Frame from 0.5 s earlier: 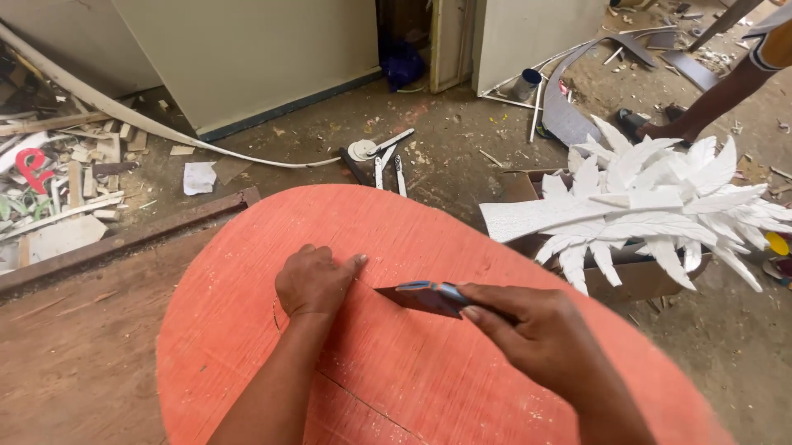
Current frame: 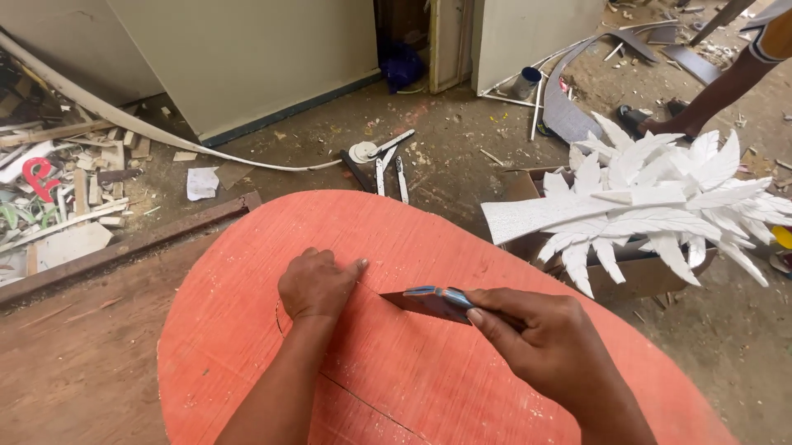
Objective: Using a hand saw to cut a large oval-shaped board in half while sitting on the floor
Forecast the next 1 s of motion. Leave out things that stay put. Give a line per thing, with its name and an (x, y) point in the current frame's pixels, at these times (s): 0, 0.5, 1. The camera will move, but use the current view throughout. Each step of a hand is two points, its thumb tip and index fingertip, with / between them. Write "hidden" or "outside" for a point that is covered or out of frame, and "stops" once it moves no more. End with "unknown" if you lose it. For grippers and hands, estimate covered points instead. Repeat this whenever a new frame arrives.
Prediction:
hand saw with blue handle: (436, 303) (442, 300) (504, 309)
right hand: (487, 319)/(476, 305) (499, 320)/(489, 294) (576, 319)/(561, 287)

